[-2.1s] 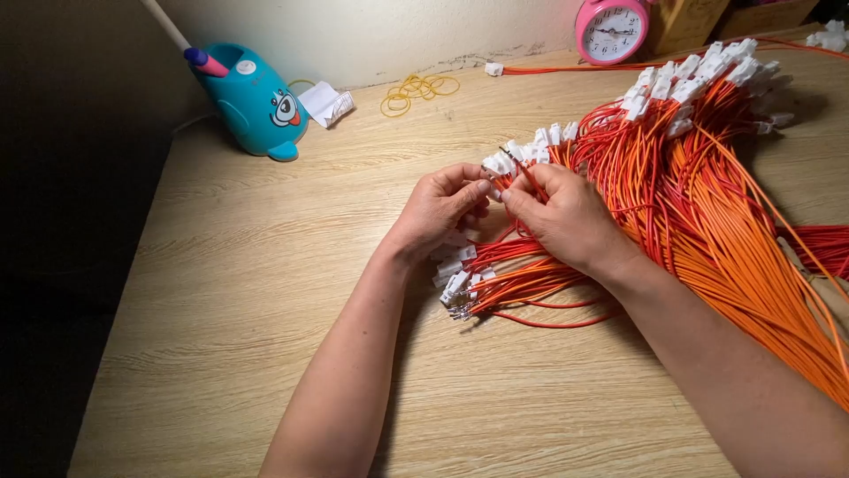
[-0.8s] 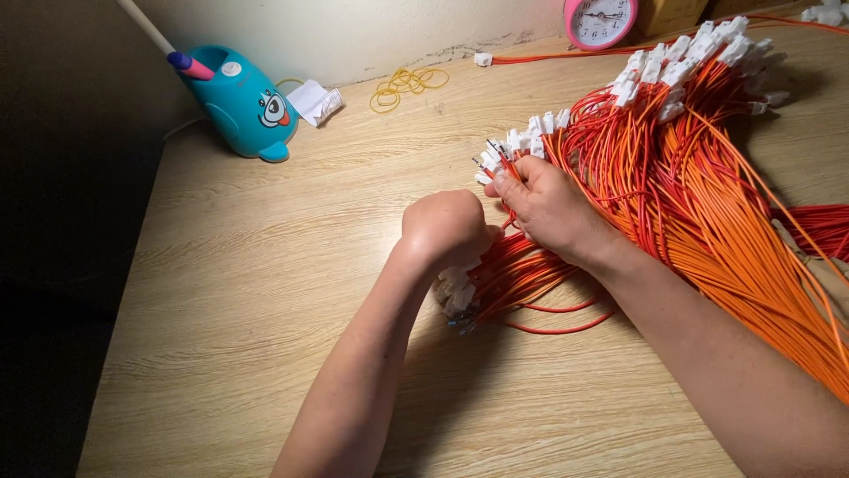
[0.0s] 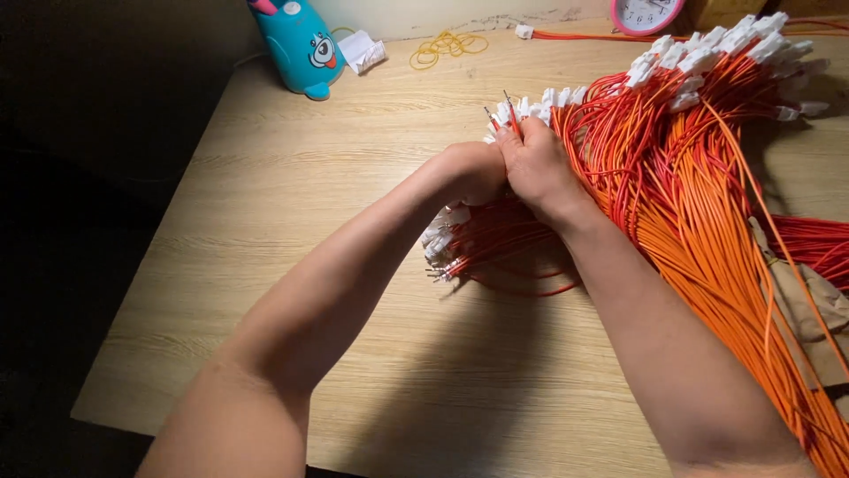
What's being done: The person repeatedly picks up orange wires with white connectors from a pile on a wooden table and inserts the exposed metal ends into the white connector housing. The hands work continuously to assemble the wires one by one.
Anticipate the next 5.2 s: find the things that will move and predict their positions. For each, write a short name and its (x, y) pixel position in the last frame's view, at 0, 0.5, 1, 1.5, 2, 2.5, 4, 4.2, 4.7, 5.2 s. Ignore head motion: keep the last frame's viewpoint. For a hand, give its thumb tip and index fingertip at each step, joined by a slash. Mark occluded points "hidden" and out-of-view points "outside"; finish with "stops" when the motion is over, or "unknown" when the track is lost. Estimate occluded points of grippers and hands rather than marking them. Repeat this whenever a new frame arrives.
small bunch of metal-tipped orange wires: (512, 125) (494, 164) (494, 174) (493, 179) (496, 181) (497, 180) (500, 176) (482, 183) (483, 181) (495, 172)
bunch of red wires with white connectors: (451, 234) (450, 264) stops
red wire with white connector: hidden (439, 212) (444, 182) (448, 186) (449, 180) (452, 179) (468, 183) (467, 178) (467, 173) (473, 177)
left hand: (493, 193)/(488, 179) (473, 216)/(474, 210) (451, 188)/(456, 168) (441, 180)/(449, 167) (445, 179)/(451, 156) (447, 178)/(451, 158) (467, 183)/(468, 164) (464, 179)/(463, 162) (462, 176)/(468, 153) (466, 178)/(468, 173)
right hand: (505, 129)/(508, 146) (485, 166)/(489, 187) (478, 186)/(483, 196) (481, 185)/(481, 195) (482, 192)/(488, 198) (480, 192)/(486, 198) (484, 188)/(490, 195) (476, 182)/(476, 182) (472, 190)/(471, 197) (490, 177)/(486, 194)

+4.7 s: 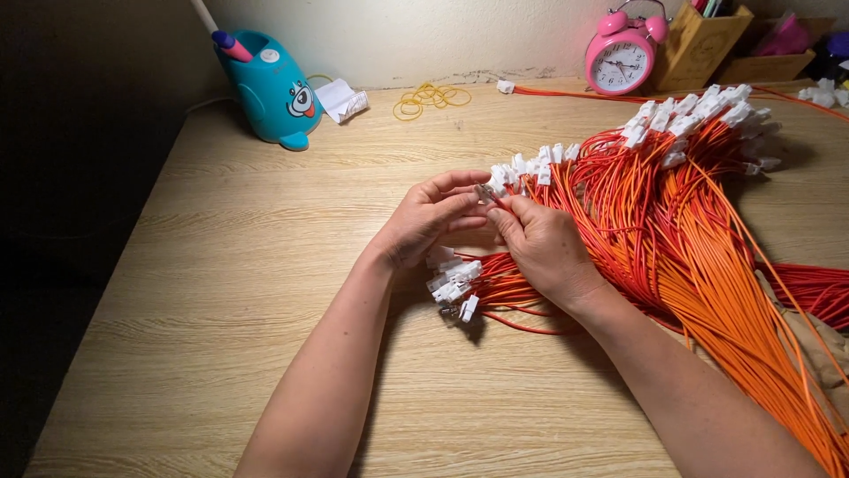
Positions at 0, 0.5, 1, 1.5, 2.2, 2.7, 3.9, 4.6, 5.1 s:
red wire with white connector: (484, 194) (488, 199) (479, 219) hidden hidden hidden hidden hidden hidden
red wire with white connector: hidden hidden hidden (442, 247) (451, 225) (469, 197) (477, 199) (486, 201) hidden
left hand: (480, 196)/(487, 176) (481, 199)/(483, 195) (468, 172)/(492, 185) (455, 240)/(457, 231) (447, 225)/(458, 215) (465, 186)/(472, 186) (475, 185)/(479, 187) (484, 195)/(485, 200) (452, 246)/(456, 229)
right hand: (489, 210)/(486, 217) (507, 200)/(500, 216) (493, 226)/(490, 231) (506, 203)/(503, 221) (507, 203)/(502, 220) (501, 212)/(499, 222) (502, 209)/(505, 220) (494, 204)/(493, 207) (503, 208)/(493, 202)

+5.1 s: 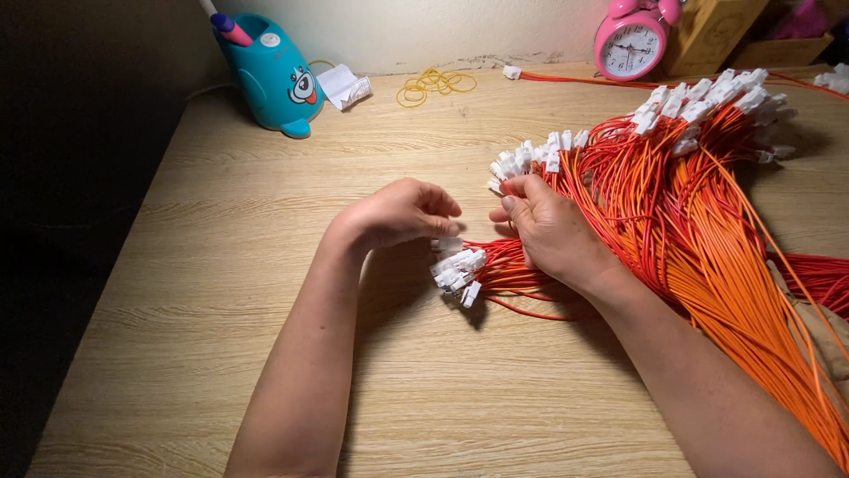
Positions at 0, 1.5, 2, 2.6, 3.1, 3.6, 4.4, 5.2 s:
red wire with white connector: (448, 244) (465, 200) (477, 193) (474, 193) (477, 195) (476, 193) (488, 190) (485, 188)
left hand: (456, 235)/(460, 218) (478, 207)/(482, 192) (482, 184)/(484, 186) (469, 191)/(481, 180) (480, 172)/(471, 184) (480, 166)/(472, 184) (490, 170)/(486, 177) (479, 174)/(481, 175)
right hand: (509, 196)/(498, 190) (505, 201)/(498, 205) (501, 199)/(496, 203) (506, 193)/(508, 198) (501, 211)/(502, 218) (505, 209)/(507, 220) (508, 204)/(509, 212) (506, 197)/(502, 197)

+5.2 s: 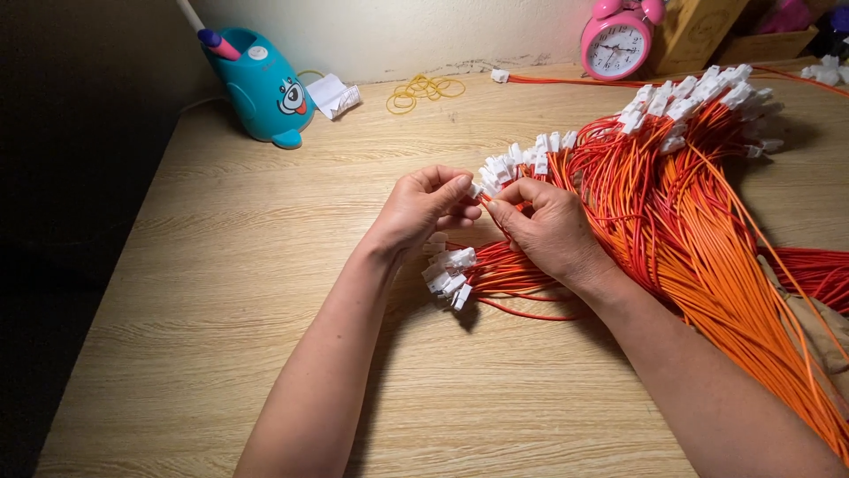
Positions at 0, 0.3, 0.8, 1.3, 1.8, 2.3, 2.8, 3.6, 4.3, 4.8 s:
bunch of red wires with white connectors: (463, 270) (463, 270) (463, 270) (463, 270) (463, 270) (463, 270) (470, 255) (465, 264) (457, 252) (463, 256)
red wire with white connector: (476, 191) (483, 188) (484, 190) (489, 185) (488, 179) (494, 184) (494, 175) stops
left hand: (468, 178)/(471, 179) (475, 181)/(476, 177) (481, 183)/(480, 180) (486, 183)/(486, 182) (481, 176)/(478, 173) (479, 165)/(482, 151) (484, 243)/(478, 218) (485, 312)/(484, 250) (452, 269)/(480, 244) (460, 299)/(478, 258)
right hand: (496, 200)/(492, 201) (496, 200)/(492, 202) (497, 200)/(495, 202) (499, 197)/(498, 199) (505, 195)/(504, 201) (493, 220)/(483, 220) (499, 216)/(494, 214) (496, 295)/(496, 264) (487, 312)/(473, 289) (496, 303)/(504, 275)

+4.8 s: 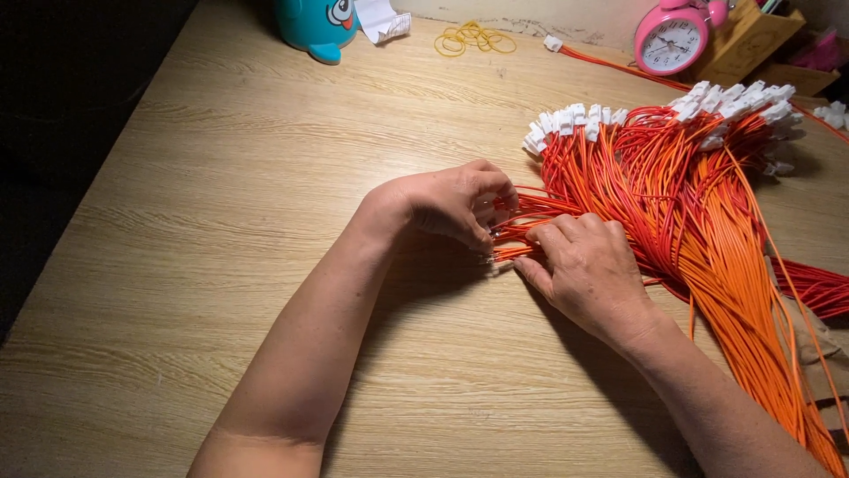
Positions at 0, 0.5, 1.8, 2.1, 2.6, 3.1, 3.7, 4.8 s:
thick bunch of metal-tipped orange wires: (519, 244) (520, 247) (522, 260) (525, 278) (556, 196) (560, 160) (571, 157) (585, 155)
red wire with white connector: hidden (504, 176) (501, 175) (502, 172) (501, 170) (512, 167) (526, 151) (524, 150)
left hand: (487, 251)/(509, 216) (486, 228)/(513, 207) (479, 217)/(506, 199) (476, 216)/(504, 197) (478, 213)/(507, 194) (510, 191)/(504, 187) (527, 149)/(529, 140) (513, 146)/(521, 138)
right hand: (518, 262)/(531, 237) (517, 267)/(521, 217) (541, 277)/(530, 248) (546, 292)/(541, 268) (546, 211)/(553, 227) (547, 168)/(547, 189) (551, 164)/(552, 170) (551, 154)/(565, 169)

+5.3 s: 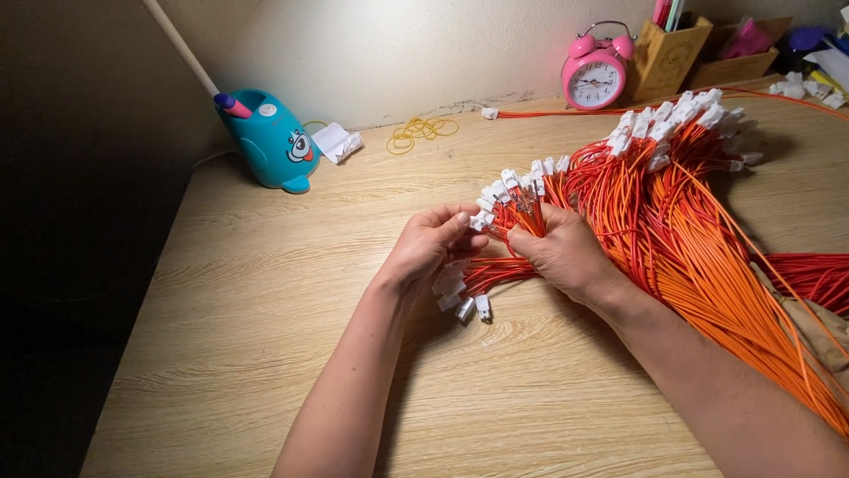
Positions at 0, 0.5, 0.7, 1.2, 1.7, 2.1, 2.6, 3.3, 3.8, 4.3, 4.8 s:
left hand: (469, 218)/(477, 210) (468, 216)/(476, 209) (468, 217)/(477, 211) (474, 216)/(482, 208) (473, 215)/(478, 205) (479, 214)/(482, 206) (483, 217)/(484, 209) (477, 221)/(485, 209) (481, 219)/(488, 208) (484, 225)/(490, 212) (485, 226)/(492, 213)

